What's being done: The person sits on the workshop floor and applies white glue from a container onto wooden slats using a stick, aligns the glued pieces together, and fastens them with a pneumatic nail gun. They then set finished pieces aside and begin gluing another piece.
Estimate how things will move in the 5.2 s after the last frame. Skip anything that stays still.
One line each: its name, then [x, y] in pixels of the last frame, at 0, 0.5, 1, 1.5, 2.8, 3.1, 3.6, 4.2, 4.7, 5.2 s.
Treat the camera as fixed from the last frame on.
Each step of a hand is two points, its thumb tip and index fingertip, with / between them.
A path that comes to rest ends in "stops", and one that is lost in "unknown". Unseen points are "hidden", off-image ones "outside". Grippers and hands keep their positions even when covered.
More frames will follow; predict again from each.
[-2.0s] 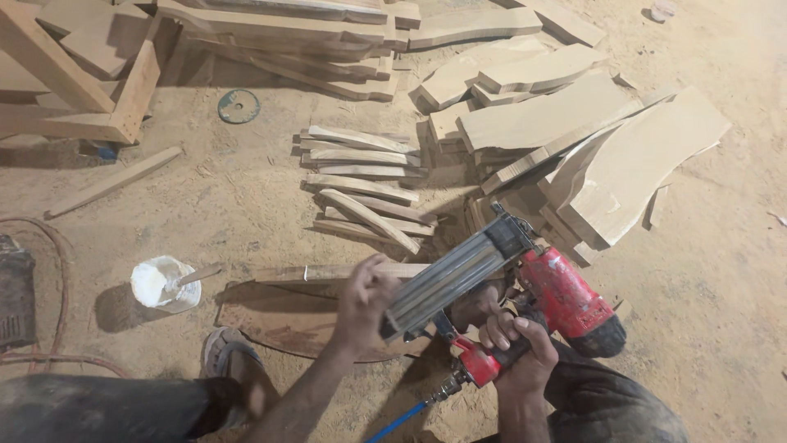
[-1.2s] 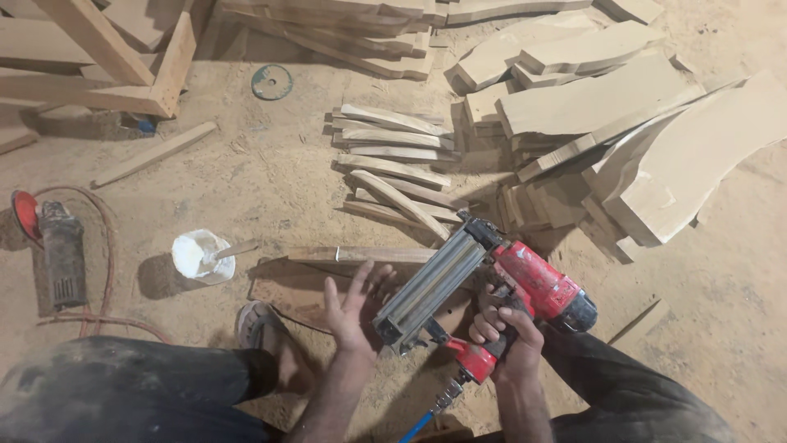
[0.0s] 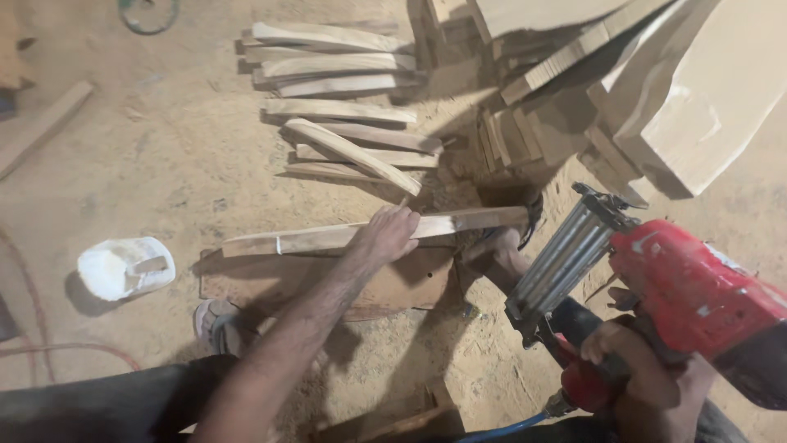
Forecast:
red pneumatic nail gun: [639, 295] [620, 308] [607, 301] [653, 329] [620, 254] [594, 288] [512, 244] [499, 224] [506, 225] [506, 229]
shaped wooden board with glued edge: [375, 233] [385, 236] [387, 241] [387, 228] [380, 219] [375, 217] [365, 221] [353, 217] [350, 221] [346, 226]
left hand: [416, 244]/[409, 223] [419, 248]/[413, 228] [417, 246]/[411, 226] [413, 222]/[408, 206] [427, 251]/[426, 232] [429, 226]/[423, 217] [424, 204]/[427, 207] [440, 233]/[430, 213] [443, 237]/[432, 216] [431, 221]/[429, 214]
right hand: [616, 333]/[624, 296] [597, 343]/[600, 322] [595, 342]/[599, 321] [672, 380]/[675, 357] [647, 263]/[664, 241] [580, 313]/[585, 291] [503, 269]/[501, 250] [484, 248]/[474, 224] [487, 250]/[491, 239] [495, 254]/[495, 245]

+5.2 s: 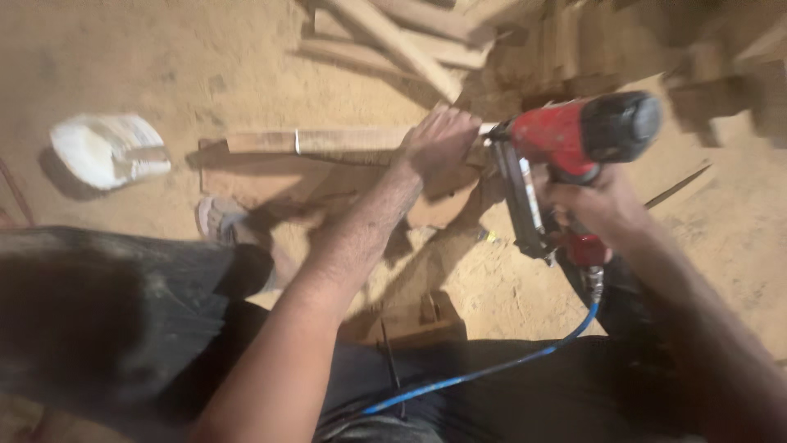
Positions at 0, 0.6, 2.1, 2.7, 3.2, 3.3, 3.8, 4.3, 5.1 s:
red pneumatic nail gun: [563, 166] [635, 228] [546, 161] [470, 150] [456, 159] [442, 158] [395, 141] [425, 142] [396, 128]
shaped wooden board with glued edge: [387, 140] [400, 128] [387, 128] [363, 130] [367, 126] [368, 125] [370, 122] [373, 116] [357, 113]
left hand: [467, 142]/[466, 133] [443, 144]/[439, 110] [368, 127]/[366, 121] [361, 128]/[361, 133] [372, 122]/[363, 115] [358, 124]/[350, 110] [348, 117]/[349, 119] [337, 104]/[341, 109] [326, 104]/[326, 109]
right hand: [544, 193]/[545, 182] [608, 226]/[616, 196] [565, 187]/[564, 150] [508, 183]/[505, 166] [509, 184]/[503, 160] [504, 183]/[495, 155] [473, 167]/[462, 147] [489, 160]/[492, 144] [461, 155]/[458, 135]

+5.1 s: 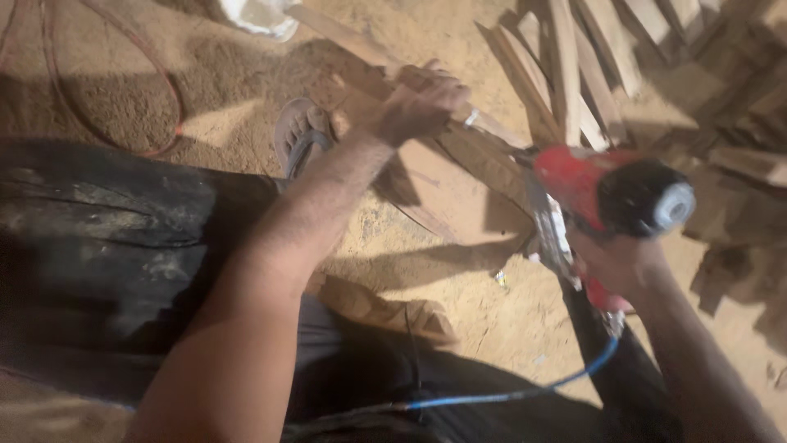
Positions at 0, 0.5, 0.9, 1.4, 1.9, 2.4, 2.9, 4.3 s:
red pneumatic nail gun: [593, 209] [759, 425] [566, 344] [454, 241] [426, 217] stops
shaped wooden board with glued edge: [480, 129] [496, 149] [508, 156] [505, 177] [486, 250] [554, 329] [548, 320] [547, 332]
left hand: [459, 102]/[456, 106] [428, 109]/[439, 74] [439, 133]/[431, 85] [445, 168]/[438, 130] [466, 315]/[444, 254] [556, 381]/[545, 367] [537, 357]/[534, 350] [474, 356]/[491, 303]
right hand: [567, 234]/[571, 216] [693, 393]/[696, 365] [545, 319]/[545, 313] [452, 228]/[449, 217] [509, 248]/[492, 228] [535, 316]/[558, 303] [555, 307]/[552, 280] [587, 387]/[602, 320]

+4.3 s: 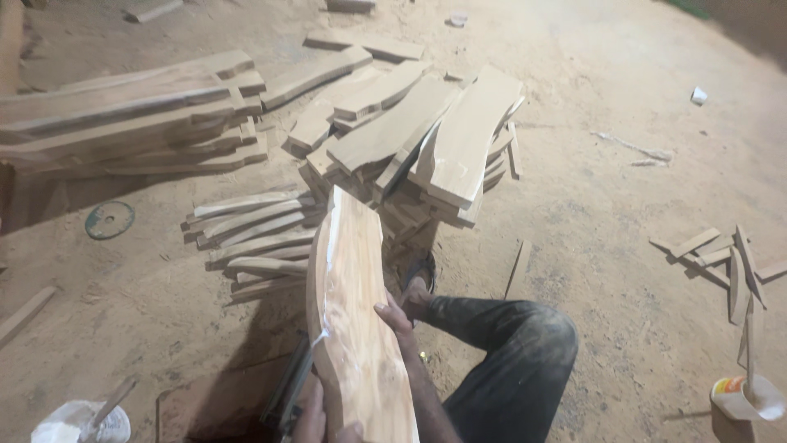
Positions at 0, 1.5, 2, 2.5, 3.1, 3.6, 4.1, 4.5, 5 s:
shaped wooden board with glued edge: [357, 320] [376, 225] [489, 182] [561, 199] [600, 242] hidden hidden hidden hidden
shaped wooden board with pale edge: [117, 101] [117, 101] [117, 101] [117, 101] [117, 101] [117, 101] [117, 101] [117, 101] [34, 69]
left hand: [356, 389]/[347, 354] [389, 313]/[380, 298] [450, 294]/[442, 283] [473, 298]/[473, 294] [317, 328]/[309, 321] [232, 365]/[234, 361] [259, 292]/[258, 289] [228, 306]/[202, 307] [227, 308]/[209, 305]
right hand: [379, 309]/[360, 281] [393, 273]/[383, 271] [486, 275]/[471, 271] [561, 250]/[556, 263] [640, 329]/[642, 334] [433, 271]/[429, 269] [336, 244]/[337, 245] [234, 104]/[239, 89] [222, 134]/[201, 109]

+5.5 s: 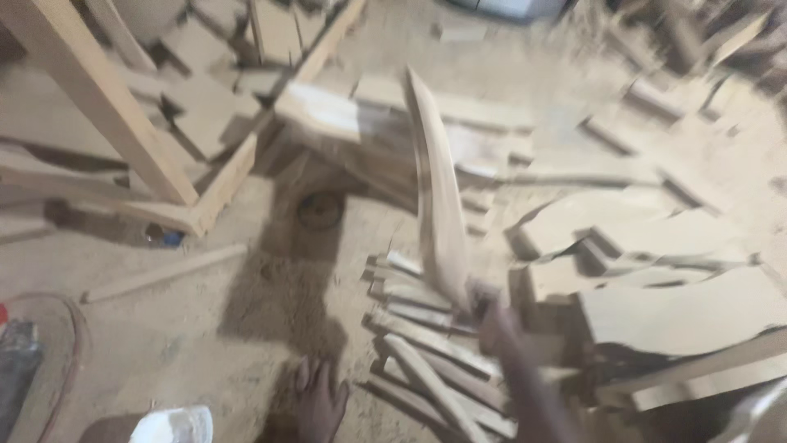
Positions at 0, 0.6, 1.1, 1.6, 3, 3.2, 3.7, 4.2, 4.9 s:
shaped wooden board with pale edge: [440, 197] [509, 374] outside outside outside outside outside stops
curved wooden slat: [433, 384] [433, 384] hidden hidden [425, 383] [441, 393] outside outside outside
left hand: [343, 383]/[323, 358] [385, 400]/[390, 381] outside outside outside outside [386, 430]/[375, 379] [419, 435]/[421, 412] [336, 390]/[344, 381]
right hand: [481, 273]/[471, 268] outside outside outside outside/[478, 432] outside outside outside outside

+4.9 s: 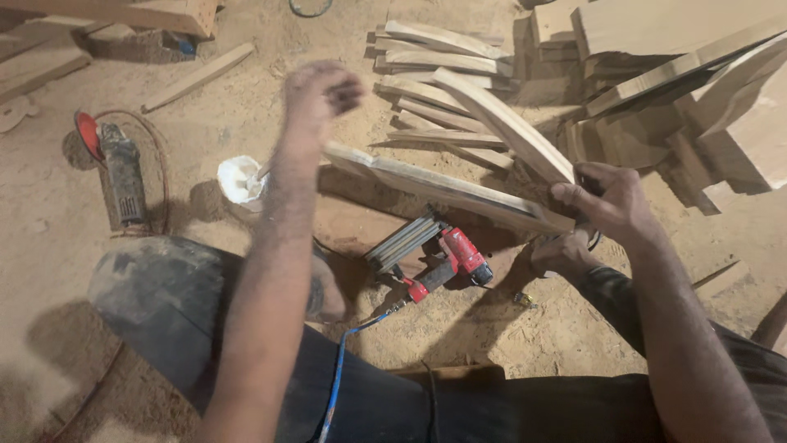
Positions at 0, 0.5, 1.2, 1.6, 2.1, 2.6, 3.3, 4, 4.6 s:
shaped wooden board with pale edge: [449, 191] [449, 191] [449, 191] [449, 191] [449, 191] [449, 191] [453, 162] stops
curved wooden slat: [507, 126] [432, 176] [437, 186] [449, 189] [447, 191] [448, 188] [452, 149] stops
left hand: [346, 78]/[351, 75] [372, 164]/[376, 146] [375, 180]/[382, 167] [373, 179]/[378, 163] [374, 175]/[380, 167] [378, 172]/[386, 160] [391, 141]/[392, 138] [383, 150]/[385, 139] [376, 138]/[388, 141]
right hand: [558, 196]/[562, 188] [483, 204]/[487, 189] [516, 216]/[525, 192] [543, 226]/[554, 209] [518, 222]/[522, 212] [518, 215]/[523, 209] [523, 180]/[522, 181] [514, 182]/[514, 177] [519, 185]/[515, 179]

